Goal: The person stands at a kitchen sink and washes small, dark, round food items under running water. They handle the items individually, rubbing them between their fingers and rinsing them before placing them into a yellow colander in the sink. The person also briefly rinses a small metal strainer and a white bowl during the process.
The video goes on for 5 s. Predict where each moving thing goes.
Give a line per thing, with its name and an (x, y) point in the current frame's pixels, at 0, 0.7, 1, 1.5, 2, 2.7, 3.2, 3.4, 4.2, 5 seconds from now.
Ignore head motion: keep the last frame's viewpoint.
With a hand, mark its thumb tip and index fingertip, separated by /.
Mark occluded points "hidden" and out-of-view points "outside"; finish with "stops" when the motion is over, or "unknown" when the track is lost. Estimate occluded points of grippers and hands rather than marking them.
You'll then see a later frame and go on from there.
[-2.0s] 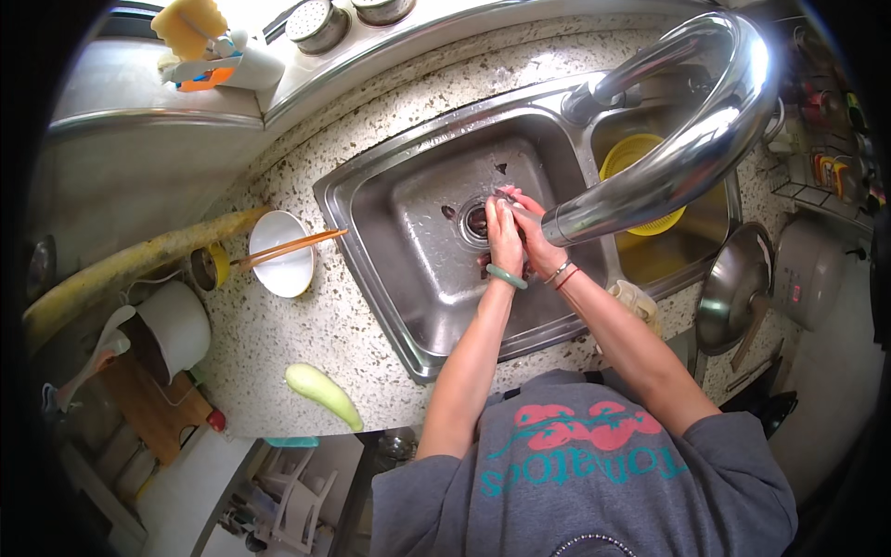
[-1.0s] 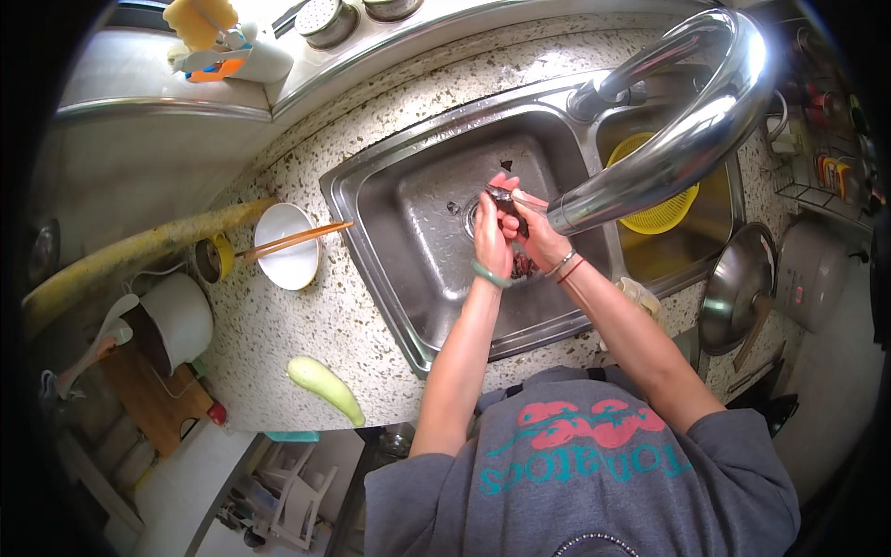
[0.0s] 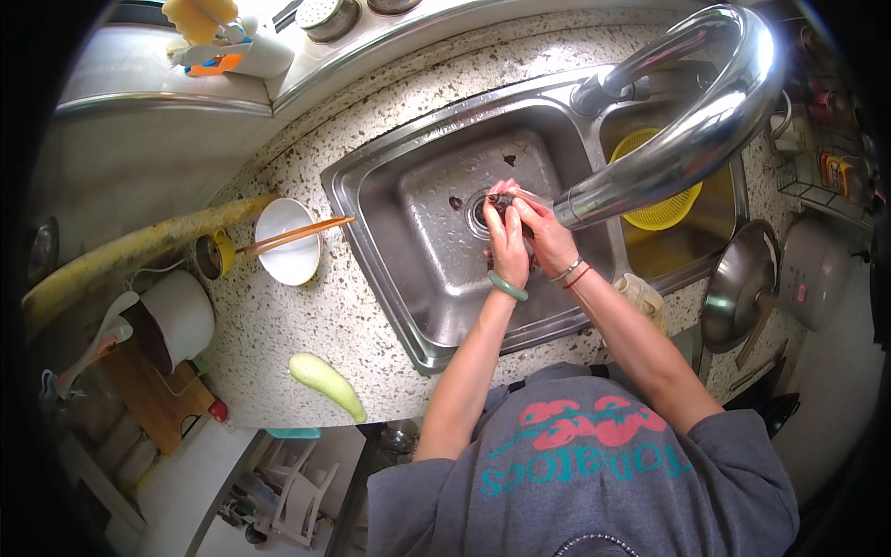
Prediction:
small dark round food item: (501, 202) (506, 201) (507, 198) (502, 202) (517, 201) (504, 201) (520, 212) (518, 211) (511, 205) hidden
left hand: (511, 205)/(504, 186) (492, 203)/(502, 176) (510, 205)/(501, 177) (485, 203)/(496, 188) (493, 203)/(500, 198) (494, 208)/(494, 210) (512, 215)/(505, 200) (507, 189)/(523, 173) (501, 210)/(492, 190) (521, 195)/(515, 171)

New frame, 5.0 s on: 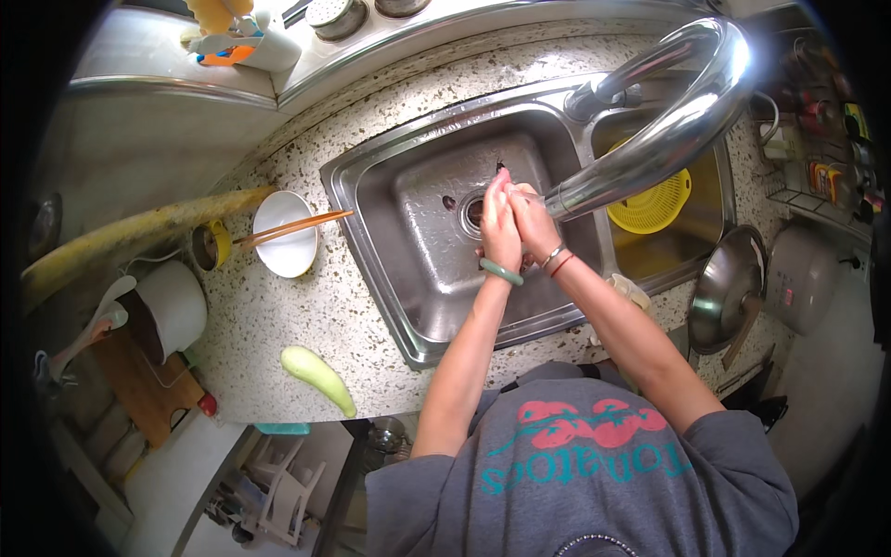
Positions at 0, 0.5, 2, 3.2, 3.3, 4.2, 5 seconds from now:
small dark round food item: hidden hidden (498, 197) hidden hidden (518, 215) hidden
left hand: (512, 196)/(507, 173) (494, 191)/(504, 184) (472, 172)/(502, 174) (501, 191)/(517, 183) (505, 189)/(518, 178) (495, 227)/(484, 216) (496, 180)/(499, 178)

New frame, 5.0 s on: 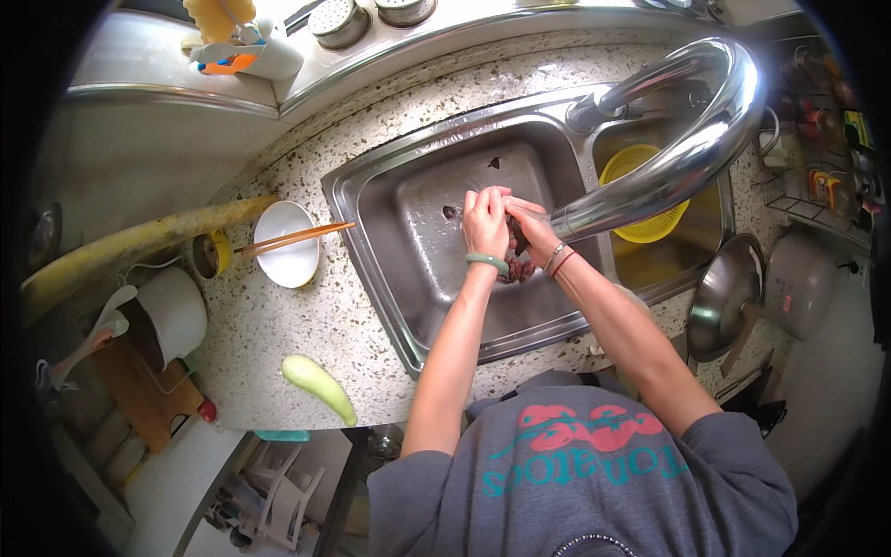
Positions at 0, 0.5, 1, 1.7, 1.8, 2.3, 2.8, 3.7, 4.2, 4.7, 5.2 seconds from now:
left hand: (499, 191)/(502, 189) (492, 195)/(509, 182) (503, 206)/(503, 191) (486, 190)/(504, 199) (485, 194)/(501, 199) (484, 193)/(499, 208) (476, 191)/(498, 201) (480, 200)/(494, 192) (474, 204)/(490, 196) (478, 207)/(491, 200) (484, 201)/(494, 197)
right hand: (505, 198)/(494, 200) (514, 188)/(510, 199) (507, 192)/(500, 201) (497, 210)/(494, 214) (499, 203)/(495, 213) (498, 198)/(494, 219) (494, 210)/(491, 201) (501, 201)/(494, 212) (496, 208)/(491, 202) (495, 213)/(503, 201) (496, 217)/(505, 210)

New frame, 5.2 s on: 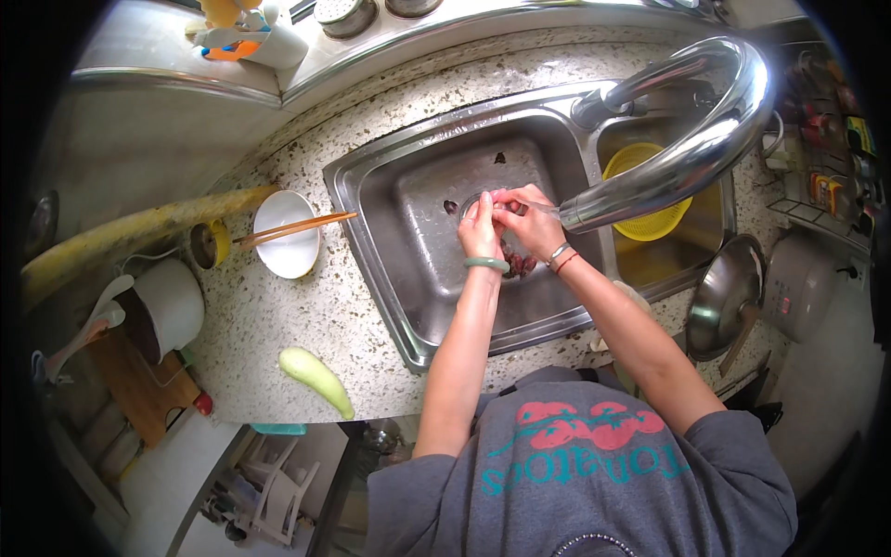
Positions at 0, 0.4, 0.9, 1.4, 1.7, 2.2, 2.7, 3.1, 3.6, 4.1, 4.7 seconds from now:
small dark round food item: hidden (515, 221) (514, 220) (518, 224) (509, 217) (507, 203) (504, 207) (510, 213) (519, 218) (625, 206) (620, 200)
small dark reddish food item: (500, 206) (504, 206) (509, 207) (497, 204) (497, 206) (504, 193) (502, 200) (505, 208) (574, 201) (624, 198) hidden
left hand: (485, 196)/(496, 192) (495, 187)/(501, 172) (493, 194)/(505, 186) (504, 197)/(509, 196) (478, 181)/(505, 184) (485, 183)/(500, 175) (490, 186)/(491, 171) (470, 181)/(500, 171) (493, 195)/(509, 193) (541, 222)/(542, 213) (511, 218)/(505, 212)
right hand: (497, 211)/(506, 204) (502, 185)/(491, 190) (505, 185)/(495, 194) (510, 196)/(495, 194) (506, 193)/(495, 194) (501, 171)/(487, 175) (509, 183)/(502, 183) (521, 187)/(504, 191) (529, 188)/(516, 207) (637, 186)/(629, 188) (548, 193)/(544, 193)

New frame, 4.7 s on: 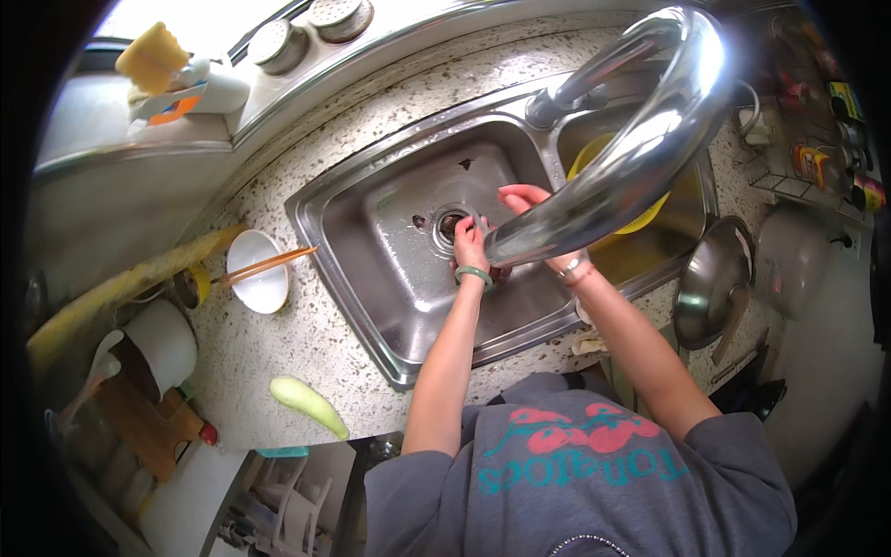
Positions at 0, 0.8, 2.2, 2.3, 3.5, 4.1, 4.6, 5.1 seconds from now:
small dark round food item: (592, 196) (575, 186) stops
small dark round food item: (472, 227) hidden (464, 214) (464, 216) (463, 199) (518, 233) (477, 225) (470, 219)
left hand: (484, 224)/(478, 219) (466, 218)/(458, 203) (444, 202)/(466, 207) (445, 203)/(467, 208) (454, 199)/(458, 187) (514, 235)/(512, 234) (456, 192)/(470, 208) (452, 200)/(474, 206)
right hand: (513, 199)/(509, 199) (470, 186)/(462, 208) (463, 214)/(457, 199) (465, 214)/(456, 200) (467, 203)/(464, 196) (513, 221)/(514, 223) (466, 199)/(455, 209) (480, 203)/(485, 217)

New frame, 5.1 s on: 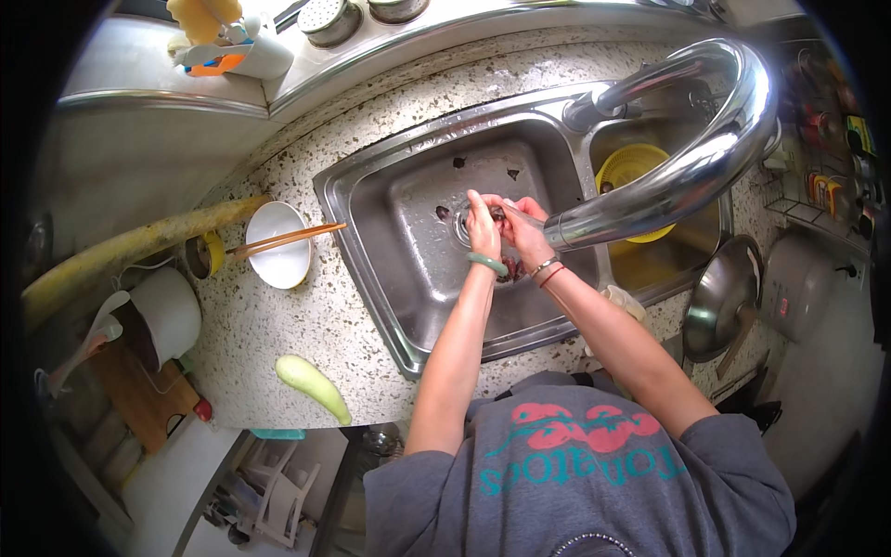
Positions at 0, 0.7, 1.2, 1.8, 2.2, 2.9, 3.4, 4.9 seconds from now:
small dark round food item: (497, 213) (487, 204) (490, 211) (491, 212) (492, 211) (501, 222) (508, 194) (527, 238)
left hand: (481, 193)/(502, 201) (495, 197)/(495, 196) (472, 195)/(494, 198) (470, 195)/(493, 206) (474, 195)/(486, 192) (473, 187)/(496, 201) (466, 205)/(468, 197) (488, 228)/(484, 216)
right hand: (508, 199)/(512, 213) (500, 201)/(494, 211) (499, 205)/(503, 219) (504, 203)/(507, 227) (506, 194)/(501, 209) (499, 195)/(482, 206) (500, 161)/(496, 175) (518, 215)/(510, 219)

